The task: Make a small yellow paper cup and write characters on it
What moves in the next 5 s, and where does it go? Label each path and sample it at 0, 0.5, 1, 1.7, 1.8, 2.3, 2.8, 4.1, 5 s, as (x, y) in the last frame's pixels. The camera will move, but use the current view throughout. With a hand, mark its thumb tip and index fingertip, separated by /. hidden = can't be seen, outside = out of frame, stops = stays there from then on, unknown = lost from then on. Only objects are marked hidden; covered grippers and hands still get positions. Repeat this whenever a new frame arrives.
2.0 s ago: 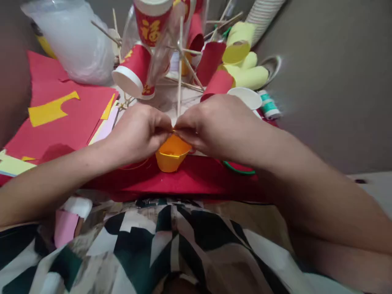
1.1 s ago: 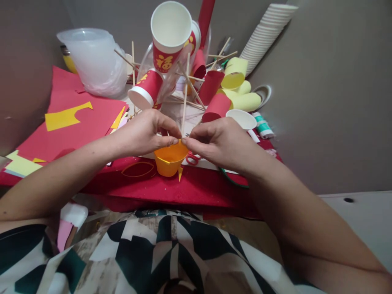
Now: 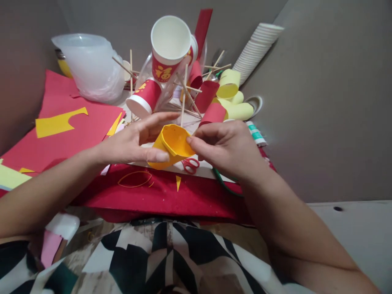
small yellow paper cup: (171, 147) (171, 156) (167, 142) (161, 167) (162, 165) (168, 164) (167, 165) (167, 160) (169, 152)
left hand: (171, 158)/(184, 118) (176, 179)/(182, 146) (170, 159)/(171, 131) (170, 152)/(177, 149) (171, 164)/(174, 158) (170, 169)/(170, 167) (170, 166)/(170, 167) (168, 163)/(168, 161) (168, 164)/(168, 162)
right hand: (189, 140)/(198, 155) (180, 143)/(174, 147) (198, 127)/(195, 144) (175, 167)/(176, 175) (176, 166)/(175, 174) (177, 164)/(176, 162) (177, 165)/(179, 165) (179, 164)/(177, 165) (175, 162)/(174, 166)

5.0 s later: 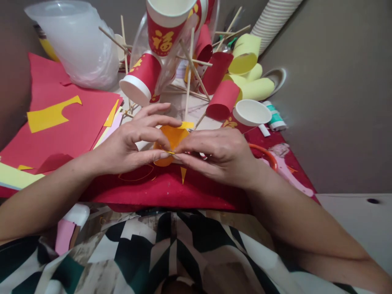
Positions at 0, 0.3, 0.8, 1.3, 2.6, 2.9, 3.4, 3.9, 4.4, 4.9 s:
small yellow paper cup: (170, 145) (166, 157) (156, 159) (148, 158) (164, 172) (165, 174) (165, 175) (165, 169) stops
left hand: (169, 158)/(170, 156) (161, 159)/(163, 156) (151, 136)/(150, 137) (156, 131)/(162, 133) (174, 163)/(168, 160) (174, 165)/(169, 160) (175, 165)/(166, 160) (177, 156)/(169, 155) (173, 153)/(163, 154) (174, 149)/(167, 157)
right hand: (178, 155)/(177, 160) (204, 117)/(198, 115) (188, 148)/(179, 147) (181, 152)/(178, 154) (177, 152)/(182, 159) (177, 155)/(183, 161) (175, 157)/(181, 165) (182, 150)/(176, 151) (178, 154)/(179, 155) (177, 152)/(180, 158)

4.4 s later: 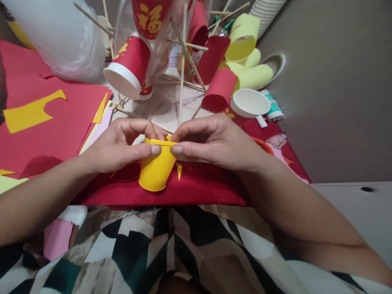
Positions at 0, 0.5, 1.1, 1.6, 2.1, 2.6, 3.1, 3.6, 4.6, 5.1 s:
small yellow paper cup: (157, 164) (155, 167) (154, 168) (154, 165) (154, 164) (155, 163) (156, 164) (166, 147) (165, 149) (159, 150)
left hand: (165, 151)/(154, 153) (165, 147)/(158, 156) (165, 146)/(161, 152) (161, 139)/(160, 147) (162, 142)/(157, 152) (164, 154)/(156, 157) (162, 154)/(155, 157) (163, 165)/(159, 166) (161, 162)/(162, 160) (166, 173)/(166, 165)
right hand: (170, 152)/(172, 152) (169, 149)/(172, 156) (165, 151)/(170, 154) (166, 152)/(172, 160) (167, 151)/(167, 156) (165, 157)/(168, 159) (169, 158)/(174, 161) (171, 164)/(172, 170) (181, 162)/(172, 150) (172, 167)/(174, 168)

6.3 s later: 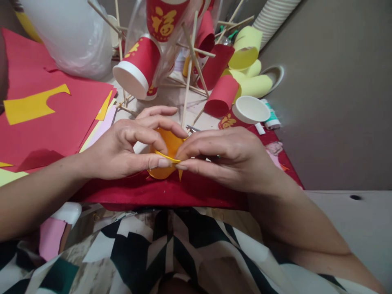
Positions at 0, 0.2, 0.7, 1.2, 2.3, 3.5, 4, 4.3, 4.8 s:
small yellow paper cup: (165, 153) (167, 155) (169, 148) (168, 151) (166, 152) (163, 141) (163, 149) (163, 150) (166, 151)
left hand: (172, 166)/(167, 166) (169, 163)/(164, 163) (170, 168)/(165, 165) (169, 175)/(163, 173) (170, 166)/(164, 166) (170, 156)/(178, 102) (164, 152)/(179, 110) (170, 154)/(182, 113) (167, 153)/(179, 140)
right hand: (178, 167)/(179, 167) (180, 166)/(180, 164) (177, 168)/(181, 168) (179, 166)/(183, 166) (181, 164)/(180, 164) (175, 147)/(175, 148) (192, 132)/(182, 130) (183, 142)/(182, 149) (176, 149)/(171, 153)

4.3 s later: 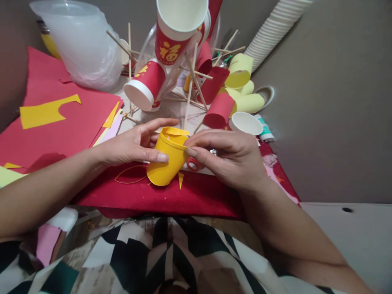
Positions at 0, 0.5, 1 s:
small yellow paper cup: (167, 157) (170, 158) (174, 148)
left hand: (174, 160)/(185, 125) (171, 159)/(182, 148) (169, 159)/(175, 157)
right hand: (186, 150)/(184, 156) (179, 156)/(174, 160) (265, 156)/(262, 155)

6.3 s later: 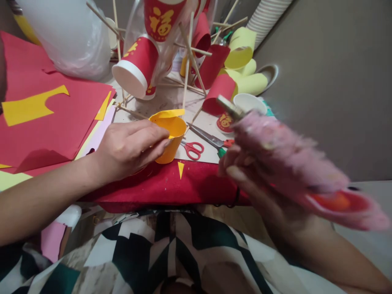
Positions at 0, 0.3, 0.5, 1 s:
pink hot glue gun: hidden (246, 197) (225, 190) (219, 182)

